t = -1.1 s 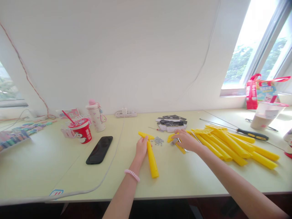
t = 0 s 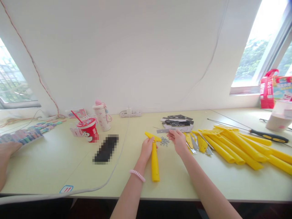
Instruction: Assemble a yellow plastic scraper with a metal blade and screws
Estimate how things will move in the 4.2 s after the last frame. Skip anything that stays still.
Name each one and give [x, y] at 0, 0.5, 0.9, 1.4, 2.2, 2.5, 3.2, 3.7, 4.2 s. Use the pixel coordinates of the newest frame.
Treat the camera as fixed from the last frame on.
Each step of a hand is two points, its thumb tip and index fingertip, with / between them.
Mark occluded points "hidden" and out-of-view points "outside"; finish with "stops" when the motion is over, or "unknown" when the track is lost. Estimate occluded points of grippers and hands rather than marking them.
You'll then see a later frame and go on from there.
yellow plastic scraper handle: [155, 158] [151, 158] [151, 159] [151, 160] [151, 163] stops
metal scraper blade: [163, 131] [164, 131] [158, 130] [156, 137] [157, 138] [155, 139] [154, 137] [154, 139] [155, 139]
left hand: [154, 137]/[155, 141] [155, 138]/[156, 141] [155, 138]/[156, 142] [152, 138]/[154, 138] [89, 133]/[98, 142] [48, 120]/[51, 130] [148, 135]/[148, 132] [149, 136]/[150, 140] [150, 137]/[150, 141]
right hand: [170, 130]/[171, 131] [171, 131]/[170, 129] [166, 135]/[162, 131] [162, 138]/[159, 138] [161, 141]/[157, 139] [160, 141]/[158, 136] [162, 141]/[165, 146] [169, 136]/[166, 136] [186, 139]/[189, 142]

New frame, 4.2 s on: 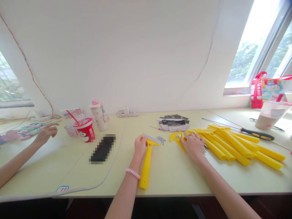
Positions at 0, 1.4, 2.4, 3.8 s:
yellow plastic clamp plate: [183, 137] [153, 139] [152, 141] [150, 143]
right hand: [182, 138]/[185, 141] [155, 141]/[154, 140] [155, 141]/[151, 143] [154, 142]/[152, 142]

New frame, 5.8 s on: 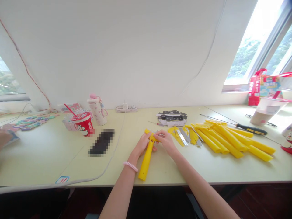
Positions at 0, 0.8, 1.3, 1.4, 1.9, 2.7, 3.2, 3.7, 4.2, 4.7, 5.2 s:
yellow plastic clamp plate: [152, 136] [155, 140] [156, 141] [157, 141] [155, 137] [147, 133] [147, 133] [147, 133] [148, 133] [149, 134] [151, 136]
left hand: [153, 134]/[155, 136] [156, 138]/[159, 141] [156, 138]/[158, 141] [156, 138]/[158, 141] [156, 139]/[157, 141] [149, 134]/[149, 136] [149, 134]/[153, 137] unknown
right hand: [154, 135]/[156, 137] [154, 134]/[150, 133] [154, 135]/[150, 134] [154, 134]/[150, 133] [151, 130]/[148, 127] [167, 135]/[162, 134] [165, 134]/[161, 133] [163, 135]/[161, 134] [163, 132]/[162, 134] [163, 131]/[161, 132] [151, 133]/[150, 133]

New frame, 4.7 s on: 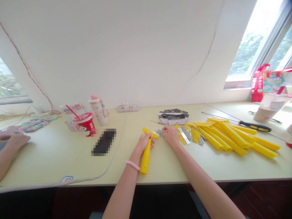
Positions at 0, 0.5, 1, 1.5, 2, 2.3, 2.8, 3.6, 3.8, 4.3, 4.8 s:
yellow plastic clamp plate: [151, 133] [153, 135] [155, 137] [155, 137] [155, 136] [155, 137] [148, 132] [149, 132] stops
left hand: [152, 135]/[153, 137] [157, 137]/[157, 138] [158, 138]/[159, 140] [158, 138]/[158, 140] [158, 137]/[158, 140] [157, 138]/[158, 140] [150, 134]/[149, 134] [150, 135]/[150, 135] [151, 135]/[151, 136] [152, 135]/[152, 136] [155, 135]/[156, 138]
right hand: [164, 129]/[163, 131] [153, 132]/[152, 132] [153, 133]/[153, 131] [153, 133]/[155, 133] [154, 133]/[154, 134] [155, 132]/[154, 132] [167, 135]/[163, 136] [166, 136]/[164, 137] [165, 134]/[164, 135] [156, 135]/[156, 137] [157, 133]/[156, 130]

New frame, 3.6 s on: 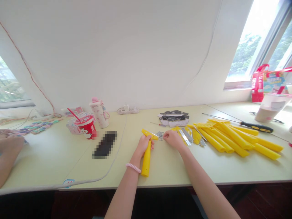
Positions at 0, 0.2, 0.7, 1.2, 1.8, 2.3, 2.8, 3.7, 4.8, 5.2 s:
yellow plastic scraper handle: [147, 155] [147, 155] [147, 156] [148, 156] [149, 154] [151, 150] [154, 135] [148, 141] [147, 146] [148, 147]
metal scraper blade: [154, 134] [154, 134] [152, 133] hidden hidden hidden hidden hidden [156, 126] [157, 126]
yellow plastic clamp plate: [150, 134] [150, 134] [151, 135] [152, 135] [155, 134] [156, 133] [157, 132] [150, 122] [154, 128] [155, 129]
left hand: [151, 137]/[151, 137] [152, 137]/[152, 138] [153, 137]/[153, 138] [155, 137]/[157, 140] [154, 134]/[153, 135] [156, 147]/[160, 135] [153, 144]/[160, 133] [153, 132]/[150, 123] [156, 136]/[154, 127] [156, 137]/[156, 128]
right hand: [167, 138]/[164, 139] [166, 136]/[165, 137] [157, 137]/[157, 139] [158, 135]/[157, 132] [159, 133]/[158, 136] [161, 133]/[160, 137] [161, 133]/[160, 136] [169, 131]/[166, 131] [163, 131]/[162, 132] [162, 132]/[162, 133]

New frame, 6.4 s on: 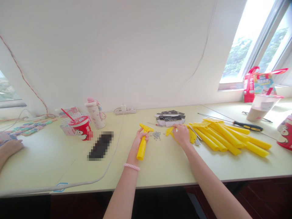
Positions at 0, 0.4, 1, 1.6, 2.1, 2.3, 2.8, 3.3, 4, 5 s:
small thin screwdriver: [154, 124] [155, 124] [162, 125] [162, 126] [162, 126] [162, 127] [161, 127] [162, 128] stops
right hand: [175, 128]/[171, 127] [161, 126]/[160, 125] [170, 123]/[169, 123] [169, 124]/[167, 124] [168, 124]/[166, 125] [168, 124]/[167, 125] [168, 124]/[165, 124] [170, 125]/[170, 126] [168, 124]/[170, 127] [167, 125]/[167, 127]

